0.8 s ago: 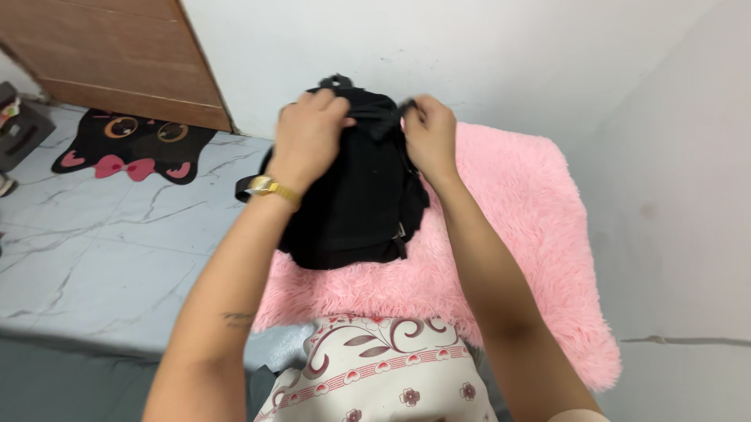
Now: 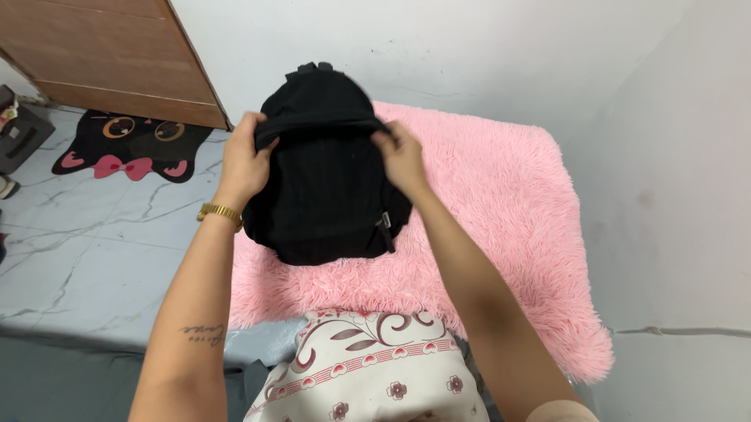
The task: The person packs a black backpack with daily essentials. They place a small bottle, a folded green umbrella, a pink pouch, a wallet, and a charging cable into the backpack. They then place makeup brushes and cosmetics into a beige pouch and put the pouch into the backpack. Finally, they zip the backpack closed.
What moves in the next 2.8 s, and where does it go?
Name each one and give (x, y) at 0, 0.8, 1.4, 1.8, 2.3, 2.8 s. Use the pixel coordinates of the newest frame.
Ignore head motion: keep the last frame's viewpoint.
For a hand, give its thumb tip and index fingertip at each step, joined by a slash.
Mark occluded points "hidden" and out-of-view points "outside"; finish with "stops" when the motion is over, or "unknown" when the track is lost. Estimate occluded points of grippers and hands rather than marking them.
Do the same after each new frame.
black backpack: (325, 173) (435, 164) (431, 150) stops
left hand: (275, 137)/(267, 121) (407, 129)/(395, 103) (423, 190)/(435, 176) (422, 195)/(432, 184) (452, 254)/(450, 248) (455, 233)/(456, 238)
right hand: (373, 134)/(374, 130) (510, 142)/(502, 142) (449, 195)/(472, 175) (450, 199)/(469, 181) (476, 228)/(480, 220) (449, 249)/(451, 241)

